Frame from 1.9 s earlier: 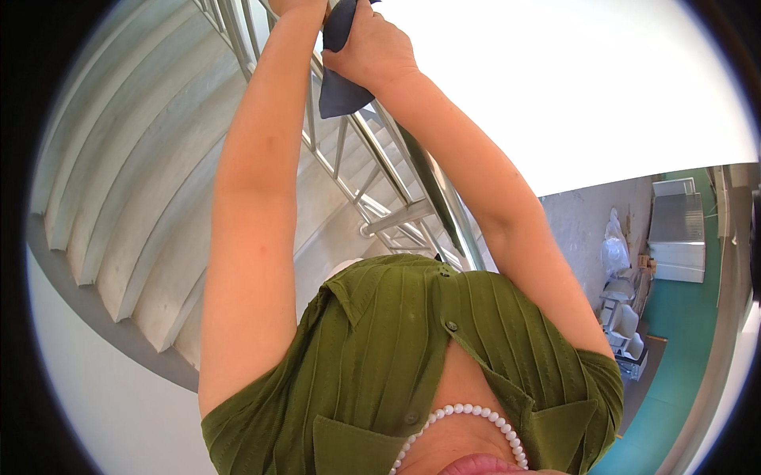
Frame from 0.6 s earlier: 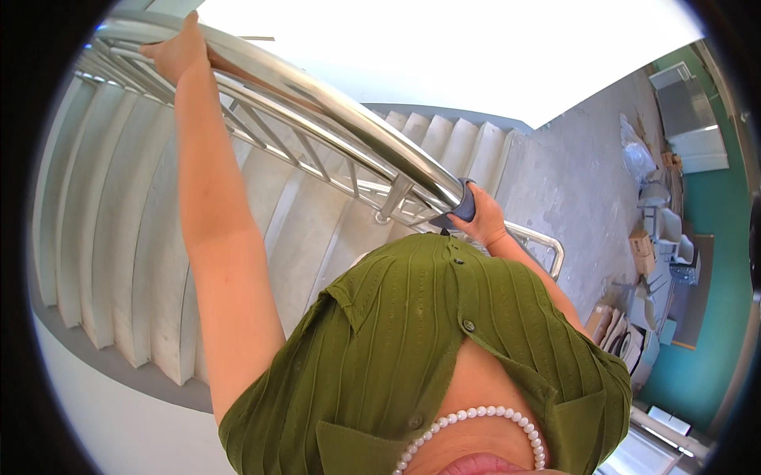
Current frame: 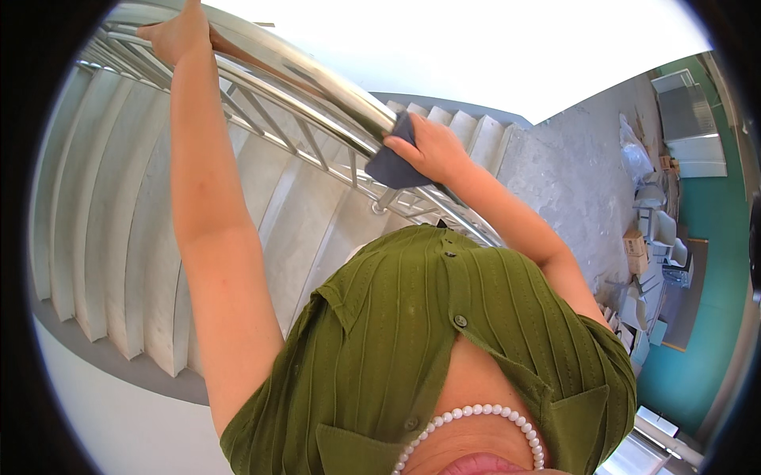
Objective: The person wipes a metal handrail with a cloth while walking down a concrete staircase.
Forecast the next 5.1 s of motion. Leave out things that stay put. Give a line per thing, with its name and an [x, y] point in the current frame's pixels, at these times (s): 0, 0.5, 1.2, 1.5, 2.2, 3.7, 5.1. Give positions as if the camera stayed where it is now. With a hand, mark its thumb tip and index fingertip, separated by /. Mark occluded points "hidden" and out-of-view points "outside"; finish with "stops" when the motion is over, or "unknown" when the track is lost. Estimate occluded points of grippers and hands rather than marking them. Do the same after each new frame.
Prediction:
dark blue-gray cloth: [396, 160] [439, 178] [489, 223] [454, 188] [359, 139] [325, 102] [463, 210]
right hand: [387, 143]/[409, 132] [424, 191]/[442, 153] [475, 232]/[493, 208] [440, 199]/[456, 167] [336, 126]/[355, 98] [284, 73]/[301, 87] [469, 195]/[470, 190]

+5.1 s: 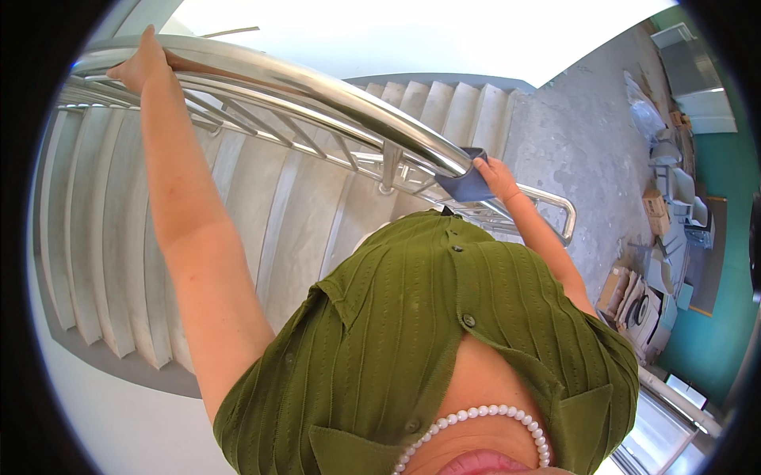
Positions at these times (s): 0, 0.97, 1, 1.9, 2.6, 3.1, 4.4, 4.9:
dark blue-gray cloth: [468, 180] [351, 124] [354, 127] [336, 109] [253, 106] [361, 137] [387, 153] [396, 157]
left hand: [158, 28]/[120, 66] [276, 102]/[262, 93] [312, 118]/[297, 106] [292, 128]/[292, 125] [294, 101]/[289, 102] [379, 139]/[381, 138] [380, 152]/[374, 145] [391, 161]/[383, 131]
right hand: [472, 165]/[473, 160] [319, 109]/[350, 82] [317, 110]/[348, 83] [408, 134]/[417, 118] stops

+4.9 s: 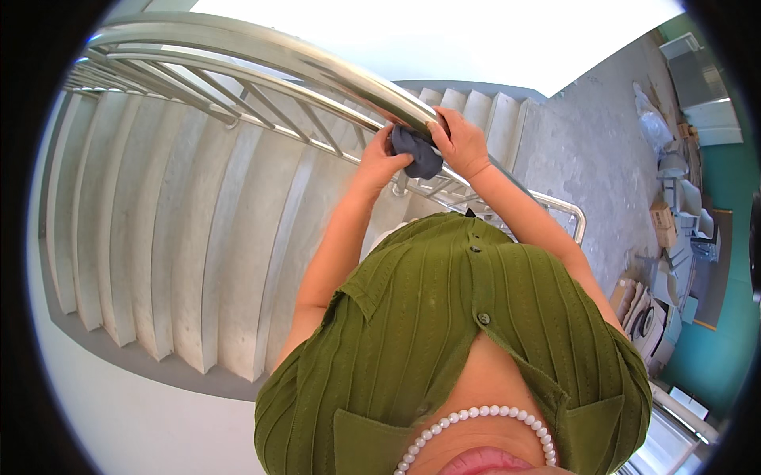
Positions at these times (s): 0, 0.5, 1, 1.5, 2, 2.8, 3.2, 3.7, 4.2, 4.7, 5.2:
dark blue-gray cloth: [415, 152] [419, 154] [407, 142] [406, 124] [220, 50] [265, 70] [296, 88] [294, 90] [347, 93] [393, 110] [420, 145]
left hand: [410, 155]/[403, 127] [421, 161]/[397, 139] [394, 129]/[382, 117] [413, 109]/[375, 96] [214, 13]/[159, 58] [248, 37]/[237, 41] [268, 50]/[282, 47] [265, 51]/[273, 49] [310, 74]/[315, 62] [385, 89]/[339, 111] [420, 130]/[394, 130]
right hand: [430, 125]/[436, 112] [431, 125]/[436, 113] [436, 120]/[436, 111] [440, 119]/[439, 110] [436, 127]/[437, 117] [490, 200]/[498, 174] [484, 200]/[499, 176] [485, 203]/[498, 178] [484, 191]/[493, 165] [479, 187]/[488, 163] [476, 188]/[486, 162]

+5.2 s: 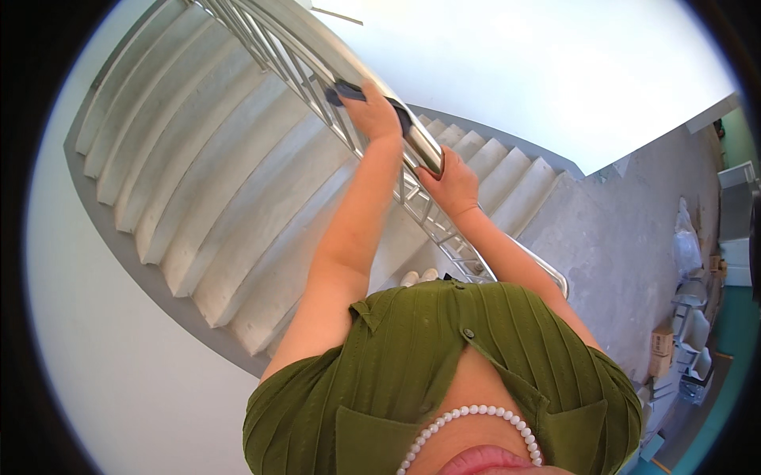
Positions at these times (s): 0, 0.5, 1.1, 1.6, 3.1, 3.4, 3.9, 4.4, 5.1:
dark blue-gray cloth: [366, 100] [393, 122] [365, 100] [421, 194] [313, 74] [358, 137] [387, 155] [308, 54] [394, 106]
left hand: [364, 79]/[349, 81] [354, 89]/[384, 86] [384, 118]/[382, 107] [445, 214]/[457, 206] [334, 89]/[322, 70] [356, 140]/[348, 126] [377, 140]/[382, 131] [322, 43]/[315, 33] [425, 137]/[415, 108]
right hand: [419, 170]/[442, 148] [431, 164]/[443, 146] [434, 166]/[446, 148] [435, 167]/[448, 146] [432, 171]/[443, 152] [432, 177]/[445, 155] [431, 174]/[444, 153] stops

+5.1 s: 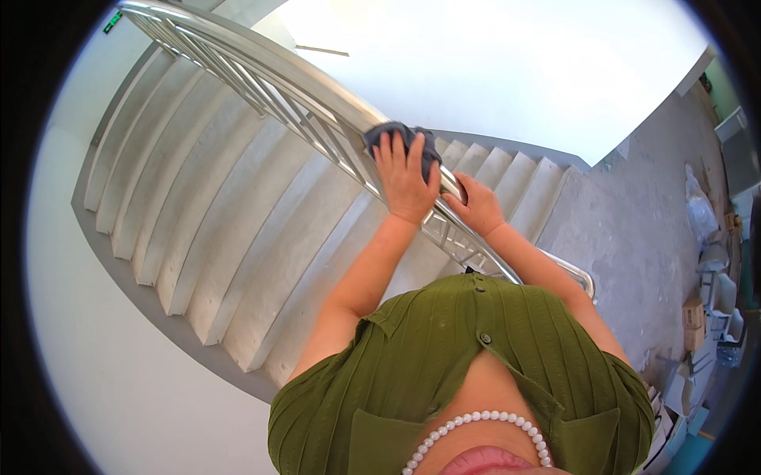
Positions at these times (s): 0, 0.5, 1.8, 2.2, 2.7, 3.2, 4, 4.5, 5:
dark blue-gray cloth: [402, 140] [286, 54] [299, 60] [261, 37] [374, 114] [346, 95] [393, 124] [390, 142] [290, 56]
left hand: [436, 165]/[422, 138] [303, 50]/[281, 35] [313, 56]/[285, 43] [271, 34]/[248, 24] [406, 126]/[392, 101] [377, 108]/[369, 88] [407, 110]/[387, 109] [405, 114]/[387, 112] [282, 37]/[248, 44]

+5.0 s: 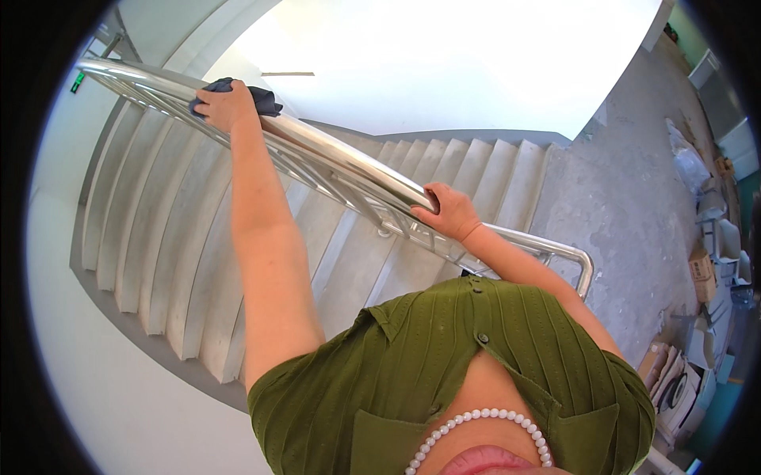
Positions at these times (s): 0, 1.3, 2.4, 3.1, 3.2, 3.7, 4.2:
dark blue-gray cloth: [244, 97] [387, 182] [400, 172] [502, 226] [514, 237] [413, 173] [426, 188]
left hand: [233, 81]/[202, 94] [398, 193]/[379, 183] [295, 103]/[250, 118] stops
right hand: [414, 210]/[427, 194] [428, 191]/[431, 170] [359, 132]/[369, 148] [501, 218]/[505, 216] [516, 226]/[520, 225] [409, 185]/[417, 158] [424, 195]/[425, 173]

